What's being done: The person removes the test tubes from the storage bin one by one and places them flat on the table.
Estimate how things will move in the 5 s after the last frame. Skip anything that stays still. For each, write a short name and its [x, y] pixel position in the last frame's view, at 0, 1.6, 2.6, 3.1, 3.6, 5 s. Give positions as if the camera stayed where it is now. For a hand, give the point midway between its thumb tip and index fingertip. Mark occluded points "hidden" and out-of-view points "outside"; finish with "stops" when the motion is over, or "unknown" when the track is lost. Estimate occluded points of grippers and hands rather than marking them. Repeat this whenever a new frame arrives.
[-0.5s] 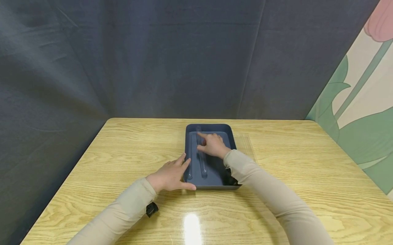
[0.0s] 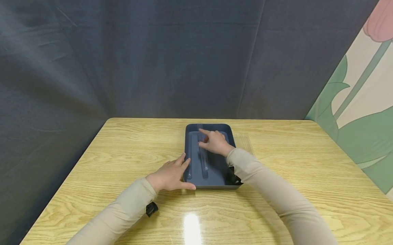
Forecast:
clear glass test tube: [203, 148] [210, 144] [216, 145] [219, 144] [224, 144] [234, 144]
right hand: [203, 136] [209, 132] [215, 133] [219, 132] [223, 131] [234, 131]

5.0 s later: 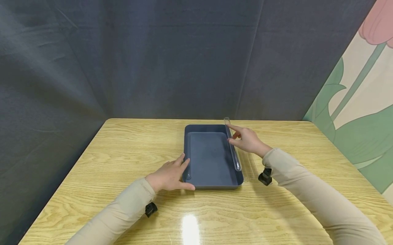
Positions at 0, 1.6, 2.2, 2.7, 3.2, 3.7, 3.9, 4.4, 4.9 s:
clear glass test tube: [233, 144] [243, 147] [248, 150] [251, 151] [254, 152] [256, 153] [256, 154] [257, 156] [257, 158]
right hand: [232, 132] [242, 135] [247, 137] [250, 138] [253, 139] [255, 141] [256, 142] [257, 144] [257, 145]

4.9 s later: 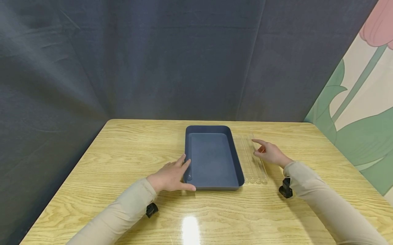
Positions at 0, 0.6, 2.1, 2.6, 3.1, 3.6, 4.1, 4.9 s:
right hand: [257, 146] [257, 147] [258, 147] [259, 146] [256, 138] [243, 134] [226, 134] [210, 137]

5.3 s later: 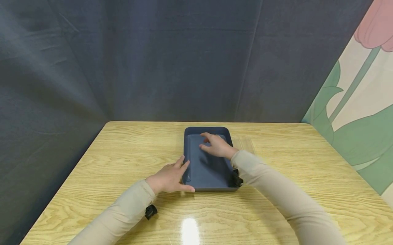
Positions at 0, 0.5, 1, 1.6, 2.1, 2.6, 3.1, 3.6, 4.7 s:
clear glass test tube: [189, 159] [189, 159] [189, 159] [189, 159] [192, 158] [196, 159] [197, 158] [197, 156] [201, 149]
right hand: [204, 140] [199, 144] [194, 148] [191, 149] [191, 149] [193, 149] [195, 147] [196, 143] [199, 140]

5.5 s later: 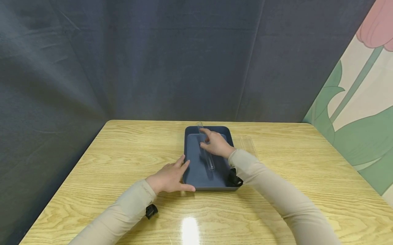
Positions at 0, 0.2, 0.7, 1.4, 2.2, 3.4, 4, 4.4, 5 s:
clear glass test tube: [206, 146] [208, 145] [210, 143] [215, 142] [220, 141] [229, 139] [233, 139] [236, 140] [242, 140]
right hand: [204, 136] [206, 135] [208, 133] [214, 131] [220, 129] [229, 127] [234, 127] [237, 128] [243, 129]

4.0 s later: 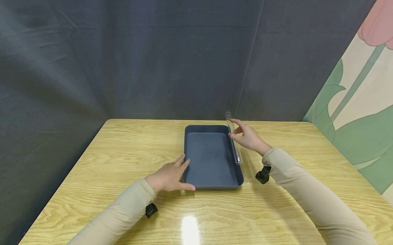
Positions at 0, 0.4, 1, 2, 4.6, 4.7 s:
clear glass test tube: [233, 138] [236, 139] [242, 140] [249, 142] [264, 151] [264, 152]
right hand: [234, 126] [237, 127] [243, 128] [250, 130] [264, 140] [264, 140]

